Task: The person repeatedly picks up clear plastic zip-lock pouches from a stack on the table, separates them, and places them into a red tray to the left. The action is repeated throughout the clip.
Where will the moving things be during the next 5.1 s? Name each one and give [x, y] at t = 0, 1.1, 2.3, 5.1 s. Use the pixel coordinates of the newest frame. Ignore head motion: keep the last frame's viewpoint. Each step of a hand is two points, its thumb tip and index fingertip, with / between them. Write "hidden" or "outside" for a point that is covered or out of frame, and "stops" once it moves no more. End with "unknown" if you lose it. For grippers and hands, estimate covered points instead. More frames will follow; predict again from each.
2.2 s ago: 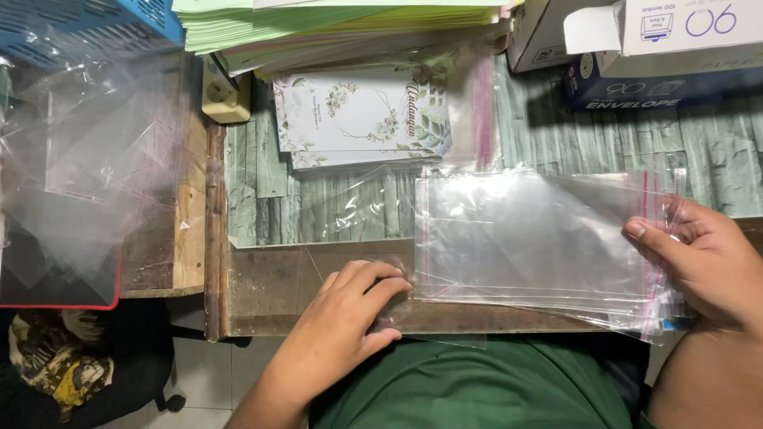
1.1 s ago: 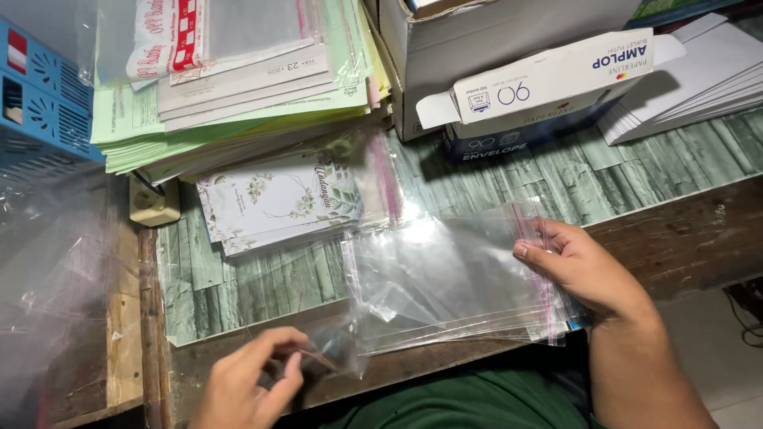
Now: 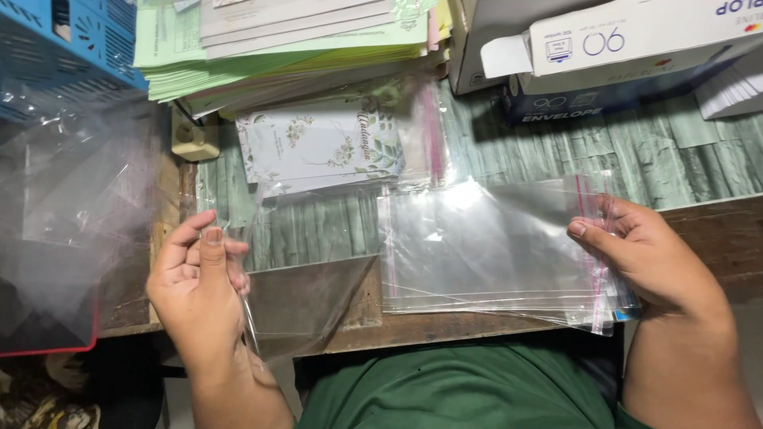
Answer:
stack of clear plastic pouches: [498, 248] [498, 250] [486, 244] [513, 229]
clear plastic pouch: [304, 280] [180, 251] [482, 246] hidden
left hand: [213, 225]/[214, 215] [85, 240]/[34, 241] [616, 353]/[607, 276] [494, 205]/[489, 212]

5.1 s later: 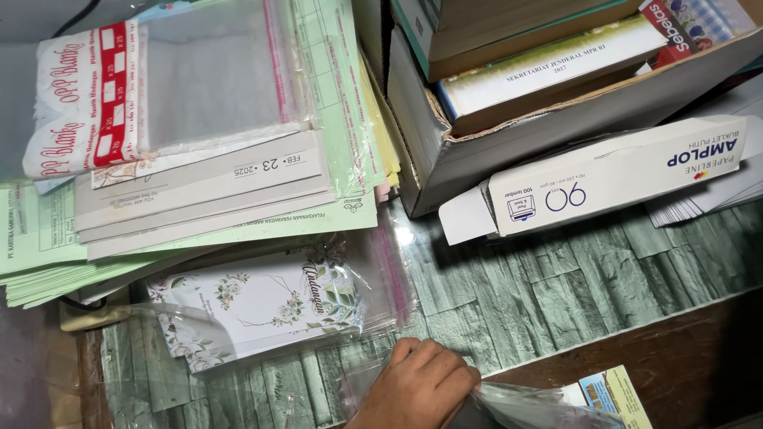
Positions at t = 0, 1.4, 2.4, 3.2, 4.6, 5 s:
stack of clear plastic pouches: [501, 408] [502, 414] [496, 426] [498, 369] [501, 326] [498, 341]
left hand: [474, 372]/[470, 381] [475, 380]/[470, 383] outside/[472, 398] outside outside outside

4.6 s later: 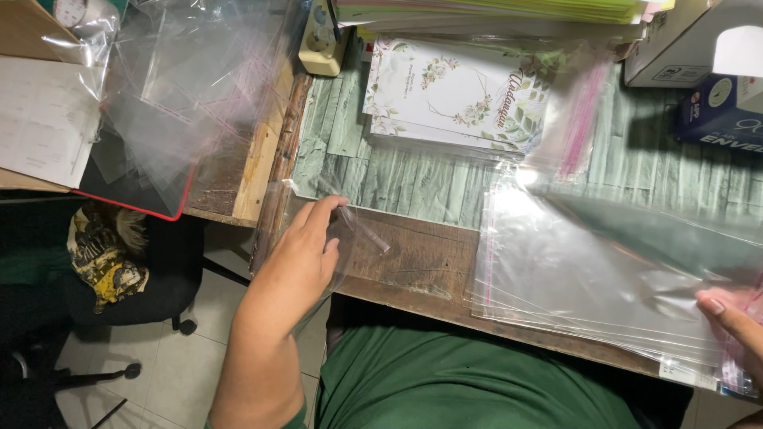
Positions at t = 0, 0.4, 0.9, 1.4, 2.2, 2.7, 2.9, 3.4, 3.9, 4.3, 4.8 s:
stack of clear plastic pouches: [614, 272] [612, 273] [615, 272] [614, 276] [602, 257] [615, 276] [612, 279] [614, 278] [608, 274] [609, 275] [626, 274]
clear plastic pouch: [310, 244] [325, 256] [348, 281] [406, 241] [645, 259] hidden hidden hidden hidden hidden hidden
clear plastic pouch: hidden hidden hidden hidden [361, 249] [361, 249] [357, 256] [359, 263] [358, 259] [378, 242] [601, 282]
left hand: [330, 241]/[342, 203] [339, 245]/[358, 197] [348, 228]/[380, 185] [403, 189]/[409, 177] [762, 277]/[736, 262] [428, 343]/[491, 237] [355, 294]/[362, 230] [355, 280]/[355, 264] [340, 291]/[342, 282] [389, 255]/[370, 239] [633, 281]/[611, 269]
right hand: [706, 303]/[698, 292] [704, 302]/[690, 295] [707, 304]/[690, 297] [705, 301]/[719, 294] outside/[730, 261] [716, 296]/[736, 299] [717, 299]/[706, 288] [718, 296]/[698, 288] [712, 294]/[720, 279] [712, 299]/[746, 287] [714, 293]/[720, 278]

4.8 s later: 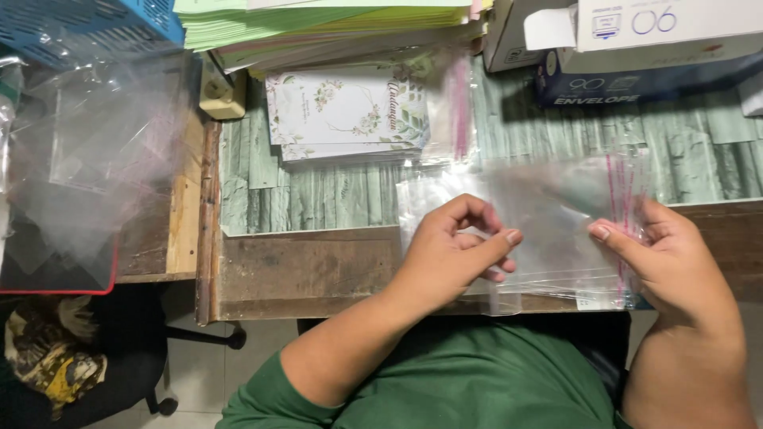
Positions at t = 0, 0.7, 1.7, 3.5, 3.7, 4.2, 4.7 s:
stack of clear plastic pouches: [531, 232] [503, 224] [562, 234] [543, 237] [539, 236] [530, 234] [520, 236]
clear plastic pouch: [489, 244] [505, 224] hidden hidden hidden hidden hidden
clear plastic pouch: hidden hidden [105, 148] [231, 180] [171, 189] [486, 200] hidden
left hand: [512, 236]/[495, 231] [609, 259]/[614, 223] [168, 177]/[162, 168] [183, 196]/[128, 156] [114, 196]/outside [471, 231]/[516, 205] [267, 176]/[273, 158]
right hand: [597, 230]/[600, 216] [617, 223]/[599, 208] [652, 221]/[655, 217] [634, 227]/[630, 226] [631, 229]/[626, 223] [604, 234]/[605, 208] [603, 236]/[600, 213]

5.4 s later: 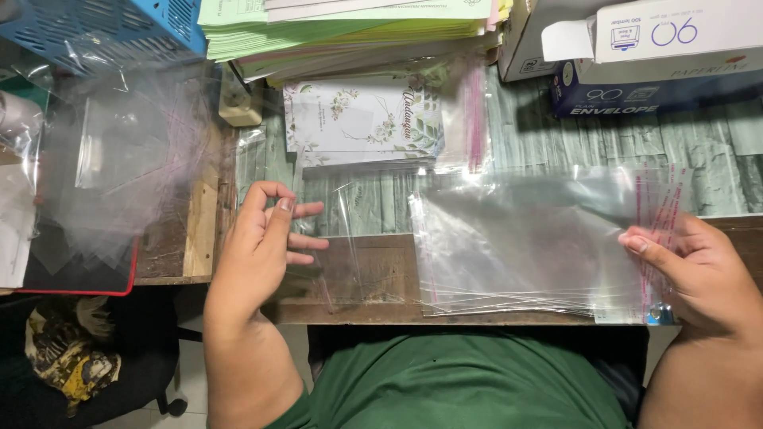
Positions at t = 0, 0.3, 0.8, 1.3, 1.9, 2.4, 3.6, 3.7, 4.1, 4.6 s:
stack of clear plastic pouches: [542, 244] [541, 245] [537, 244] [535, 251] [530, 228] [530, 231] [549, 251] [553, 250] [544, 251] [535, 248]
clear plastic pouch: [340, 203] [326, 223] [429, 266] [354, 229] [544, 237] hidden hidden hidden hidden hidden
clear plastic pouch: [334, 265] [334, 265] [334, 265] [334, 265] [334, 265] [334, 265] [312, 268] [315, 266] [319, 262] [374, 278]
left hand: [286, 199]/[294, 206] [323, 233]/[311, 190] [374, 301]/[418, 243] [308, 229]/[304, 208] [611, 273]/[623, 226] [644, 344]/[626, 263] [311, 243]/[269, 229] [311, 245]/[284, 227] [294, 233]/[293, 219] [383, 238]/[390, 238]
right hand: [639, 245]/[638, 229] [635, 248]/[636, 233] [631, 246]/[627, 217] [627, 249]/[623, 228] [631, 241]/[629, 212] [677, 221]/[628, 206] [637, 247]/[630, 243] [643, 246]/[639, 240] [632, 245]/[641, 222] [625, 244]/[627, 222]

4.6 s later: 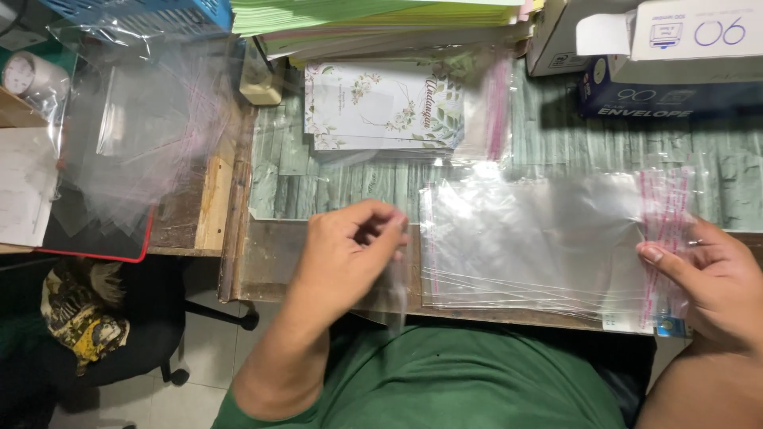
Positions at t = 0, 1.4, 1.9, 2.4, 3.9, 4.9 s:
stack of clear plastic pouches: [551, 248] [560, 249] [572, 250] [581, 251] [539, 236] [545, 241]
clear plastic pouch: hidden [188, 141] [196, 142] [191, 132] [578, 211] hidden
left hand: [400, 223]/[407, 224] [476, 243]/[474, 199] [253, 176]/[241, 146] [239, 150]/[205, 115] [694, 273]/[700, 294] [588, 302]/[584, 218]
right hand: [646, 251]/[650, 228] [649, 257]/[663, 242] unknown

